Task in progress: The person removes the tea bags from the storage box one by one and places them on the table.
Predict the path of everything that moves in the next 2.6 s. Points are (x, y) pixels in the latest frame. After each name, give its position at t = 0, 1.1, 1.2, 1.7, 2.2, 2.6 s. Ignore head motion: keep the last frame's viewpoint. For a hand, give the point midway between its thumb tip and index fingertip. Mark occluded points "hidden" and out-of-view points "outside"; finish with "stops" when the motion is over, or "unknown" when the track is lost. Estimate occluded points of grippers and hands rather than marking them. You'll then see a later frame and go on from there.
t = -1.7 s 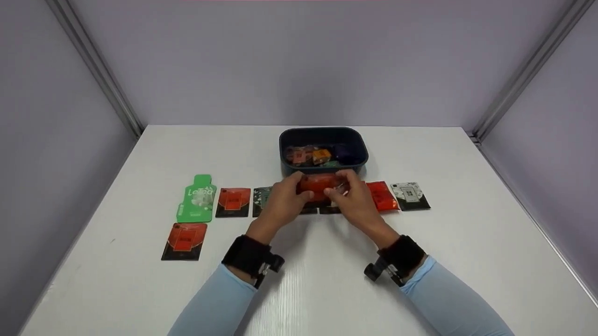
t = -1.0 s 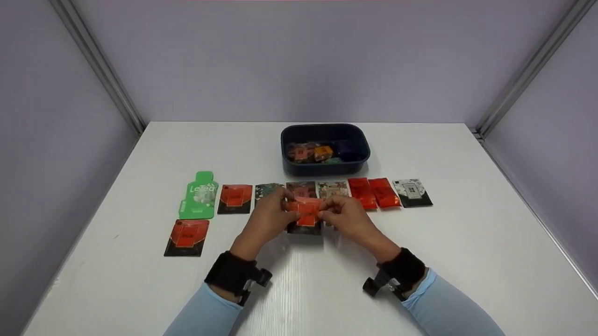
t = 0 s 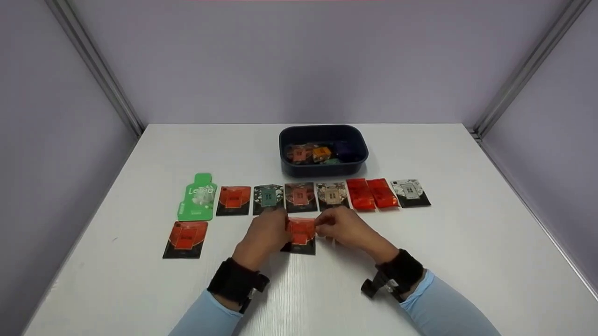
red and black tea bag: (300, 235) (275, 234) (269, 236) (245, 234) (245, 233) hidden
left hand: (286, 232) (272, 238) (265, 241) (240, 232) (240, 229) (274, 187)
right hand: (314, 230) (318, 220) (318, 220) (318, 220) (320, 218) (324, 184)

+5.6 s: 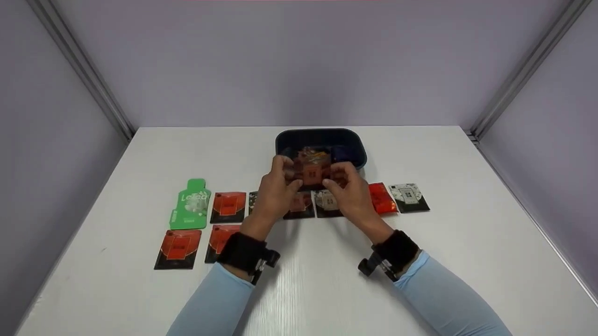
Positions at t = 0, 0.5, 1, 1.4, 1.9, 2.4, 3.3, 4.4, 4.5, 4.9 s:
pink floral tea bag: (312, 173) (310, 190) (305, 205) (300, 224) (298, 238) (296, 240) (297, 242) (272, 241) stops
left hand: (296, 173) (294, 187) (294, 204) (287, 226) (284, 238) (280, 239) (294, 243) (271, 244) (270, 242) (286, 188)
right hand: (326, 175) (320, 194) (314, 208) (310, 226) (308, 240) (307, 243) (310, 226) (315, 219) (317, 212) (329, 175)

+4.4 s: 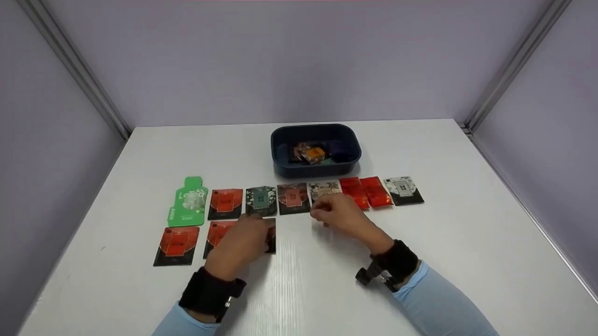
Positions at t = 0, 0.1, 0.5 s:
left hand: (268, 239) (267, 236) (281, 183)
right hand: (311, 214) (312, 206) (324, 169)

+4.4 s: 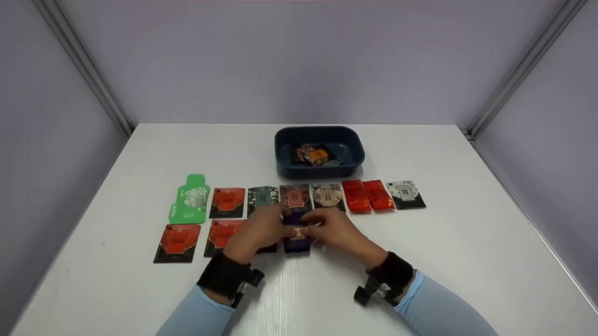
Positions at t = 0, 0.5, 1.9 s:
left hand: (292, 225) (291, 230) (300, 163)
right hand: (300, 227) (301, 228) (321, 160)

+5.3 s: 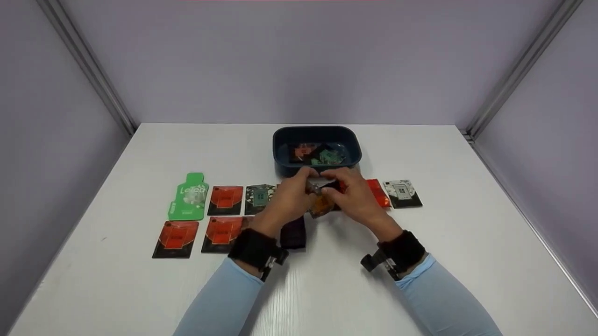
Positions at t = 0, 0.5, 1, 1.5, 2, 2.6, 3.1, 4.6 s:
orange and black tea bag: (321, 198) (325, 190) (329, 196) (332, 213) (326, 228) stops
left hand: (316, 184) (317, 179) (315, 186) (318, 212) (318, 230) (320, 235) (315, 218) (315, 162)
right hand: (321, 182) (333, 183) (342, 189) (339, 206) (331, 222) (330, 225) (335, 209) (329, 157)

